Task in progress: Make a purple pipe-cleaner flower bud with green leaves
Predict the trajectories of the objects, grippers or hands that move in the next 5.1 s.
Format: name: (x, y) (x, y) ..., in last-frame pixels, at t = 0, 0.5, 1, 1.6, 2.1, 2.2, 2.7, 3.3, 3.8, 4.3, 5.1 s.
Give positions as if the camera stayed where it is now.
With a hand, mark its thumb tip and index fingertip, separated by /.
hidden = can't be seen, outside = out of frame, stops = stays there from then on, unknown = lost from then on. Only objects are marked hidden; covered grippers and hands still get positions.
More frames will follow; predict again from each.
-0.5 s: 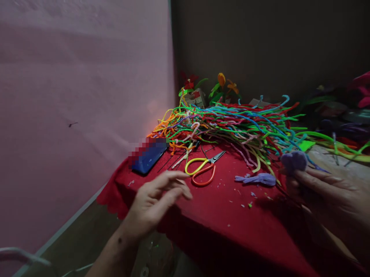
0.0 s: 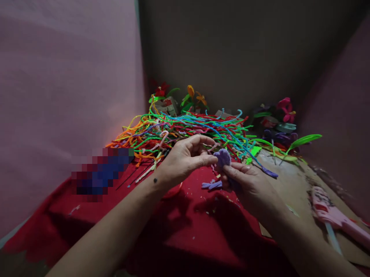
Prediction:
purple pipe-cleaner flower bud: (223, 161) (217, 171) (216, 171) (216, 173) (216, 174) (216, 174) (217, 172) (217, 172) (218, 165) (218, 168) (218, 169)
left hand: (218, 159)/(218, 147) (216, 164)/(216, 164) (212, 165)/(214, 167) (210, 166)/(213, 169) (214, 167)/(215, 171) (213, 166)/(216, 171) (215, 165)/(214, 164) (216, 167)/(215, 169) (226, 172)/(222, 172) (218, 172)/(217, 178) (215, 165)/(212, 156)
right hand: (223, 167)/(219, 175) (216, 178)/(217, 188) (219, 176)/(221, 173) (216, 182)/(222, 180) (217, 182)/(224, 180) (218, 182)/(224, 179) (220, 178)/(225, 179) (220, 174)/(223, 175) (223, 169)/(225, 172) (221, 174)/(225, 177) (222, 174)/(225, 176)

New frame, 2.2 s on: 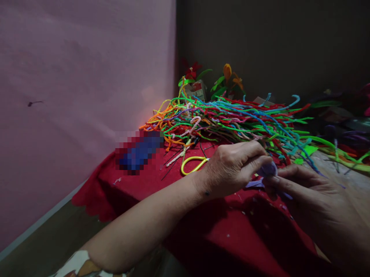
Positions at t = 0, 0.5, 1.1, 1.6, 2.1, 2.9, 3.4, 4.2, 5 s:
purple pipe-cleaner flower bud: (269, 171) (269, 168) (269, 168) (271, 161) (268, 164) (269, 165) (271, 169) stops
left hand: (272, 161)/(271, 168) (270, 160)/(266, 159) (272, 163)/(268, 164) (283, 170)/(276, 170) (268, 169)/(266, 176) (267, 160)/(263, 149) (266, 161)/(267, 161) (269, 165)/(264, 170) (269, 165)/(261, 176)
right hand: (269, 180)/(275, 179) (272, 177)/(277, 179) (272, 172)/(275, 174) (278, 167)/(278, 170) (274, 172)/(278, 176) (272, 172)/(277, 175) (272, 172)/(275, 171) (274, 171)/(276, 173) (274, 174)/(277, 176)

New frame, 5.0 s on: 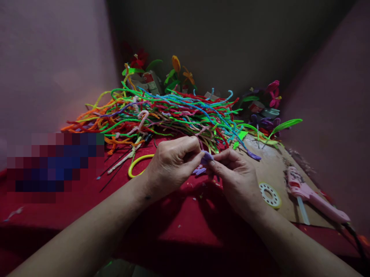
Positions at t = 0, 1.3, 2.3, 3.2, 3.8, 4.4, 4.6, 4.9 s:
purple pipe-cleaner flower bud: (207, 158) (208, 151) (207, 155) (208, 158) (213, 161) (210, 159) (208, 158) (207, 157)
left hand: (204, 154)/(198, 166) (210, 151)/(201, 143) (207, 158)/(206, 161) (208, 153)/(209, 152) (208, 160)/(216, 160) (207, 155)/(210, 155) (204, 152)/(207, 152) (201, 152)/(206, 152)
right hand: (210, 161)/(213, 162) (212, 157)/(216, 152) (206, 162)/(207, 154) (206, 164)/(198, 163) (209, 160)/(202, 167) (208, 160)/(206, 171) (208, 160)/(208, 153) (210, 160)/(216, 153)

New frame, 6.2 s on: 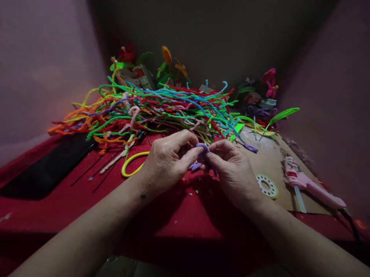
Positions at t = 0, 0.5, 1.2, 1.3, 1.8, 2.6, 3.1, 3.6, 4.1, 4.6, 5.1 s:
purple pipe-cleaner flower bud: (202, 152) (200, 154) (199, 152) (199, 152) (198, 152) (197, 152) (197, 151) (199, 150) (197, 152) (199, 151) (189, 163)
left hand: (201, 150)/(200, 151) (195, 149)/(199, 153) (199, 147)/(199, 150) (201, 147)/(201, 149) (196, 145)/(198, 149) (194, 144)/(194, 148) (195, 143)/(196, 145) (195, 142)/(195, 146) (191, 146)/(193, 150) (195, 143)/(195, 144) (187, 136)/(189, 136)
right hand: (206, 152)/(210, 151) (205, 155)/(211, 155) (207, 153)/(211, 154) (207, 152)/(210, 153) (206, 152)/(210, 148) (202, 157)/(206, 155) (202, 157)/(207, 155) (204, 155)/(209, 154) (203, 157)/(209, 156) (204, 156)/(209, 153) (196, 167)/(196, 146)

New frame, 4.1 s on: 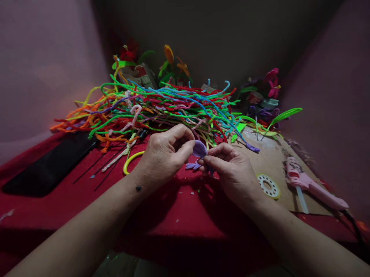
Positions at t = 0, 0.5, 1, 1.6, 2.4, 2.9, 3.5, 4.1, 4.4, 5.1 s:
purple pipe-cleaner flower bud: (199, 151) (201, 150) (191, 162) (189, 174) (206, 145) (213, 140) (208, 146) (209, 143) (209, 143) (203, 151)
left hand: (193, 145)/(196, 149) (198, 142)/(198, 143) (190, 135)/(192, 135) (197, 145)/(200, 149) (149, 100)/(151, 123) (179, 127)/(176, 127) (201, 150)/(205, 153) (182, 156)/(195, 158) (186, 143)/(192, 152) (201, 142)/(202, 144)
right hand: (205, 156)/(211, 155) (206, 155)/(211, 153) (199, 166)/(198, 145) (198, 180)/(192, 149) (209, 153)/(208, 143) (214, 148)/(216, 140) (209, 153)/(210, 144) (209, 151)/(216, 146) (209, 151)/(215, 147) (206, 156)/(211, 152)

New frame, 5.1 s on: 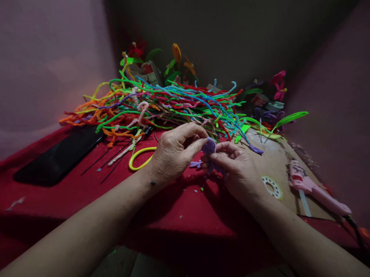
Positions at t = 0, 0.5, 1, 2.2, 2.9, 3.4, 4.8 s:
left hand: (208, 140)/(208, 142) (210, 143)/(209, 139) (207, 150)/(211, 151) (206, 151)/(209, 155) (211, 150)/(211, 146) (208, 150)/(212, 148) (206, 145)/(209, 146)

